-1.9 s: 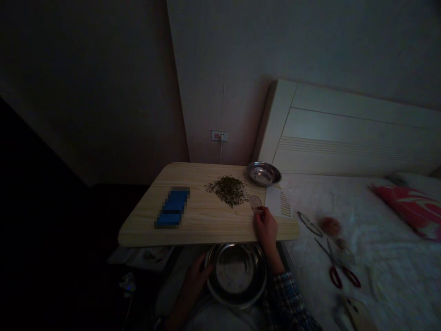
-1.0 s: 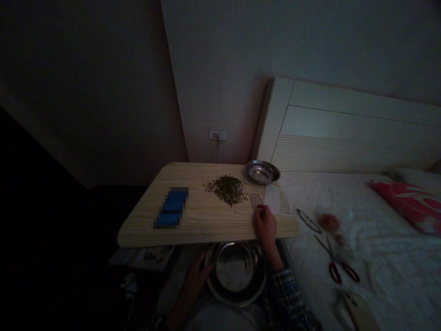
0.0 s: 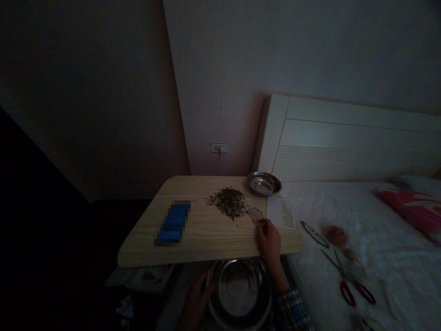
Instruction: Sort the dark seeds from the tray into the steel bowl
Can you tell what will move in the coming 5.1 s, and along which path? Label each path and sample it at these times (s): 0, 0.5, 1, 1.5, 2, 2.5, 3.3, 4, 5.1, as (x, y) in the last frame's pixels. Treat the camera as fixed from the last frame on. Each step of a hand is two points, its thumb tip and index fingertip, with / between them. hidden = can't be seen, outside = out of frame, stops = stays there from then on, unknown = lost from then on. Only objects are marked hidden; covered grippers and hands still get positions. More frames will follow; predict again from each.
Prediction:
clear plastic protractor: (256, 214) (255, 216) (252, 218) (250, 219) (257, 219) (254, 221) stops
right hand: (263, 227)/(260, 223) (263, 227)/(260, 224) (261, 229)/(258, 225) (259, 230)/(256, 226) (267, 228)/(264, 227) (265, 228)/(262, 227) stops

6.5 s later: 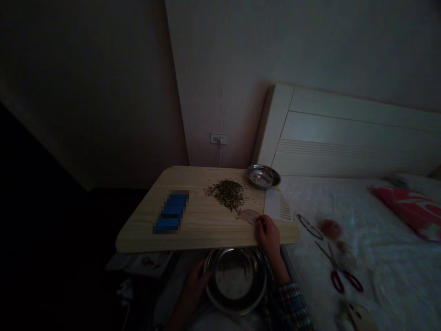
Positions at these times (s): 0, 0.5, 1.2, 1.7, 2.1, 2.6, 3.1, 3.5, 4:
clear plastic protractor: (249, 216) (248, 217) (248, 218) (247, 219) (247, 221) (244, 224) (243, 230) (247, 218) (247, 218)
right hand: (260, 221)/(258, 222) (259, 222)/(257, 224) (260, 222)/(257, 223) (259, 223)/(257, 224) (259, 223)/(256, 224) (256, 226)/(253, 227) (254, 231)/(253, 233) (258, 224)/(255, 225) (257, 224)/(254, 224)

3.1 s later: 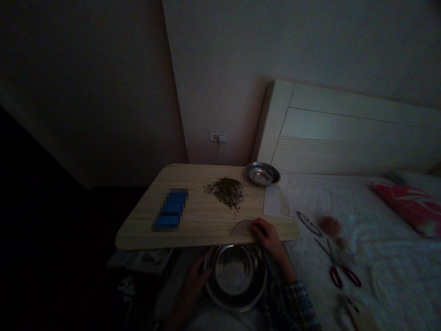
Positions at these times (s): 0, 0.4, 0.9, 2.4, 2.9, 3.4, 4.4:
clear plastic protractor: (243, 227) (247, 215) (246, 215) (242, 222) (243, 225) (245, 219) (242, 217)
right hand: (254, 228)/(253, 231) (258, 221)/(255, 222) (257, 221)/(254, 222) (254, 225)/(251, 226) (255, 227)/(253, 229) (256, 224)/(254, 225) (253, 221)/(250, 221)

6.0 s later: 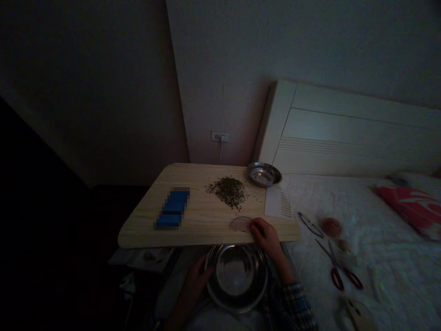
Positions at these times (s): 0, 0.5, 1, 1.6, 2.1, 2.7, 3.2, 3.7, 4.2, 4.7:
clear plastic protractor: (241, 222) (241, 224) (241, 225) (241, 225) (241, 229) (240, 230) (246, 216) (256, 207) (253, 209) (251, 210)
right hand: (253, 226)/(250, 226) (254, 228)/(251, 228) (253, 228)/(251, 229) (253, 229)/(252, 230) (253, 231)/(251, 233) (253, 231)/(251, 233) (257, 223)/(255, 225) (265, 216)/(262, 216) (261, 217)/(259, 217) (259, 217)/(257, 218)

